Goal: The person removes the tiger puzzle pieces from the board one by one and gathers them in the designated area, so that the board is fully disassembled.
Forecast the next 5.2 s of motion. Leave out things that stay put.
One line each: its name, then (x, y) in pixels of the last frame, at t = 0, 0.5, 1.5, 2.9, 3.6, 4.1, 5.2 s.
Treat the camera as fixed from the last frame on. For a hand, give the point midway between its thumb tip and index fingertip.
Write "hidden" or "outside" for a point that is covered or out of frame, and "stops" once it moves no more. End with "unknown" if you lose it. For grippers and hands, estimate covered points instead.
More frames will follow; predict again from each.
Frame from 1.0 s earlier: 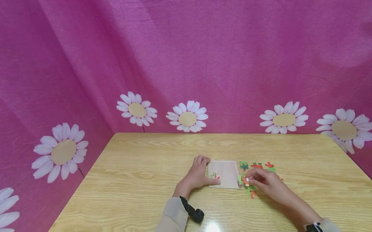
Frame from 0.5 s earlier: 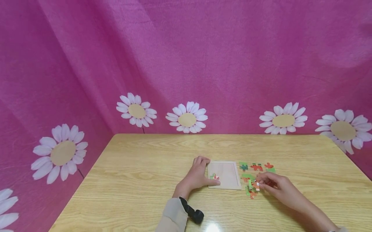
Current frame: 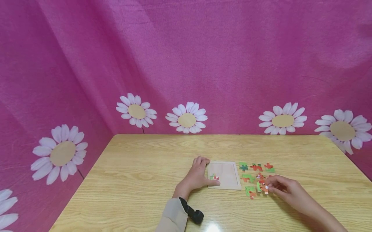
right hand: (265, 183) (268, 185) (267, 186) (221, 171) (217, 172) (216, 173) (219, 168)

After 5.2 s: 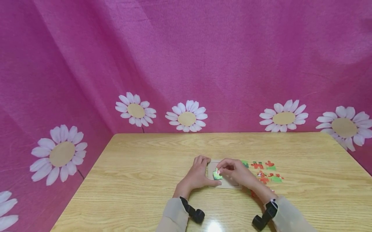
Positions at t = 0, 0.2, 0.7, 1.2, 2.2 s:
mostly green puzzle piece: (217, 175) (220, 174) (231, 176) (247, 179) (274, 188)
right hand: (219, 167) (222, 166) (232, 168) (247, 170) (272, 178)

